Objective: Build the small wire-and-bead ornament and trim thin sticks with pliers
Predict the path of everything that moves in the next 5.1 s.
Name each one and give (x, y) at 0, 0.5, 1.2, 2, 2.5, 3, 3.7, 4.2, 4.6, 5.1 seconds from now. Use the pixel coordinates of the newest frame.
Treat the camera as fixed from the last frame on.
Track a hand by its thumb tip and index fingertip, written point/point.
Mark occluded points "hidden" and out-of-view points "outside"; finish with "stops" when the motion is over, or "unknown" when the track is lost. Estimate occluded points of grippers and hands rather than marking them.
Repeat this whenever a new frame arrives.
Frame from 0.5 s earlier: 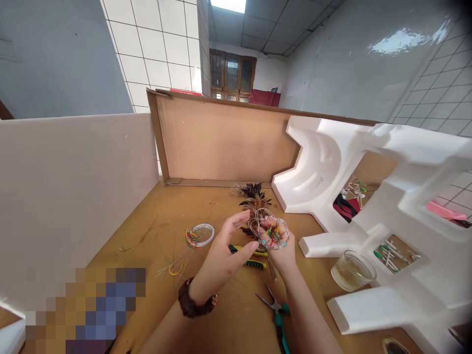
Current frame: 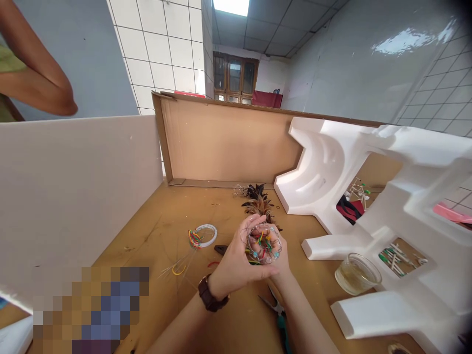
wire-and-bead ornament: (262, 245) (256, 247) (249, 254) (248, 255) (277, 233) (254, 242) (253, 230) (257, 227) (258, 230) (257, 231)
left hand: (275, 273)/(257, 215) (272, 268)/(253, 219) (260, 252)/(262, 240) (245, 228)/(245, 213) (265, 253)/(262, 258) (261, 253)/(254, 218) (248, 235)/(241, 216) (239, 229)/(244, 217) (241, 228)/(243, 222) (240, 227)/(241, 223)
right hand: (253, 241)/(255, 232) (251, 244)/(252, 237) (248, 269)/(244, 265) (238, 255)/(234, 248) (269, 226)/(266, 226) (253, 252)/(255, 243) (273, 227)/(267, 222) (277, 234)/(272, 222) (273, 236)/(270, 227) (272, 243)/(273, 236)

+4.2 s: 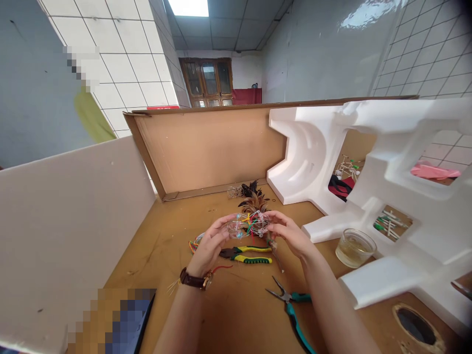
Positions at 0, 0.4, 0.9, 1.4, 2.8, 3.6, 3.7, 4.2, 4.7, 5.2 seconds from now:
wire-and-bead ornament: (249, 224) (250, 227) (249, 228) (249, 228) (249, 229) (253, 228) (254, 228) (253, 229) stops
left hand: (231, 230)/(235, 217) (233, 229)/(235, 223) (232, 228)/(234, 224) (232, 226)/(232, 223) (233, 226)/(232, 224) (235, 227)/(233, 226) (236, 228)/(235, 226) (237, 228)/(236, 226) (240, 228)/(239, 222) (242, 230)/(242, 226)
right hand: (268, 227)/(263, 217) (265, 230)/(262, 222) (265, 237)/(265, 230) (263, 236)/(267, 227) (264, 235)/(267, 228) (274, 223)/(270, 215) (272, 223)/(269, 217) (266, 228)/(267, 225) (266, 230)/(266, 226) (266, 234)/(266, 229)

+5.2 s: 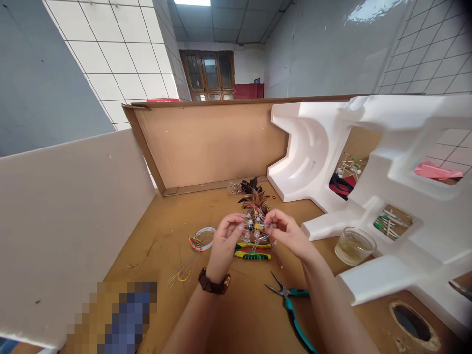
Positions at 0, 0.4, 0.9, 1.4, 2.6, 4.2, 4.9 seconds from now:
wire-and-bead ornament: (255, 229) (252, 227) (252, 225) (241, 225) (254, 224) (258, 225) (264, 224)
left hand: (242, 226)/(242, 222) (237, 223)/(236, 220) (230, 221)/(227, 215) (229, 220)/(229, 218) (234, 222)/(234, 220) unknown
right hand: (267, 230)/(267, 226) (267, 229)/(267, 224) (274, 224)/(273, 219) (277, 215)/(275, 206) (273, 219)/(272, 214) (248, 245)/(251, 209) (253, 236)/(250, 226)

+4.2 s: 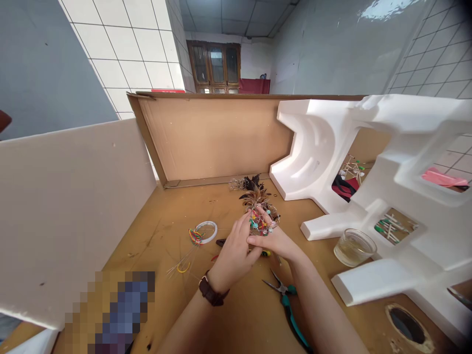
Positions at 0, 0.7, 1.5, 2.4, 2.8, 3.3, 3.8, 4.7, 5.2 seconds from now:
wire-and-bead ornament: (260, 221) (267, 221) (254, 235) (247, 239) (244, 242) (244, 243) (269, 220) (273, 219) (274, 219)
right hand: (249, 240)/(253, 206) (255, 233)/(252, 222) (247, 244)/(242, 237) (241, 244)/(238, 235) (240, 244)/(237, 242) (235, 249)/(230, 242) (263, 214)/(255, 211) (263, 212)/(254, 209) (267, 224)/(259, 208)

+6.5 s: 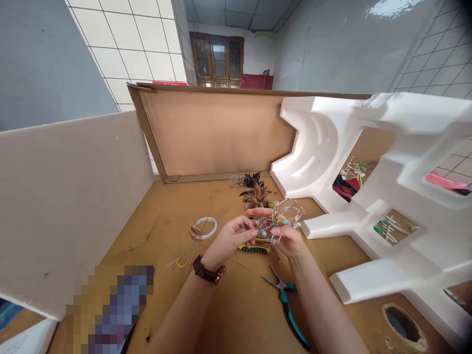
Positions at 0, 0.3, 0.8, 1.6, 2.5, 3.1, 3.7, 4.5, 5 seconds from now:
wire-and-bead ornament: (278, 222) (282, 228) (284, 227) (287, 231) (289, 224) (288, 225) (287, 220) (280, 214) (283, 209)
left hand: (259, 231)/(254, 232) (258, 232)/(257, 231) (265, 239)/(261, 240) (261, 237)/(258, 231) (264, 234)/(261, 233) (263, 230)/(263, 230) (260, 225)/(259, 231) (260, 226)/(255, 226) (250, 223)/(248, 216)
right hand: (272, 231)/(262, 212) (280, 243)/(264, 216) (281, 238)/(256, 210) (276, 239)/(271, 227) (283, 229)/(279, 221) (280, 232)/(277, 223) (281, 226)/(279, 216) (275, 222)/(273, 213) (281, 210)/(277, 204)

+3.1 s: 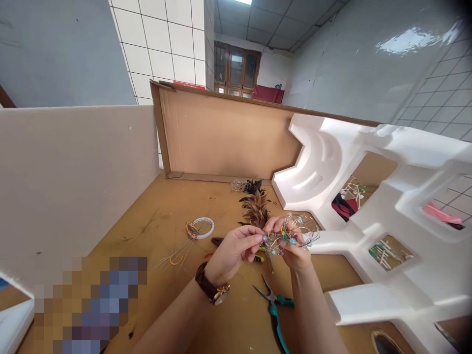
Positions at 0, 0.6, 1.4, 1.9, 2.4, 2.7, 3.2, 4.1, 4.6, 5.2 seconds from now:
wire-and-bead ornament: (289, 235) (288, 231) (281, 224) (285, 220) (252, 225) (240, 219) (243, 223) (228, 205) (229, 200) (229, 200)
brown and black feather duster: (256, 208) (256, 208) (256, 208) (256, 208) (256, 208) (256, 208) (256, 208) (256, 208) (253, 205) (274, 207)
left hand: (264, 237)/(264, 238) (262, 232)/(259, 237) (260, 233)/(255, 232) (250, 229)/(249, 222) unknown
right hand: (281, 242)/(278, 232) (282, 235)/(280, 226) (275, 231)/(274, 222) (282, 220)/(279, 214) (250, 233)/(249, 215) (258, 224)/(256, 214) (246, 234)/(248, 222) (233, 210)/(233, 198) (256, 223)/(256, 210) (285, 229)/(284, 224)

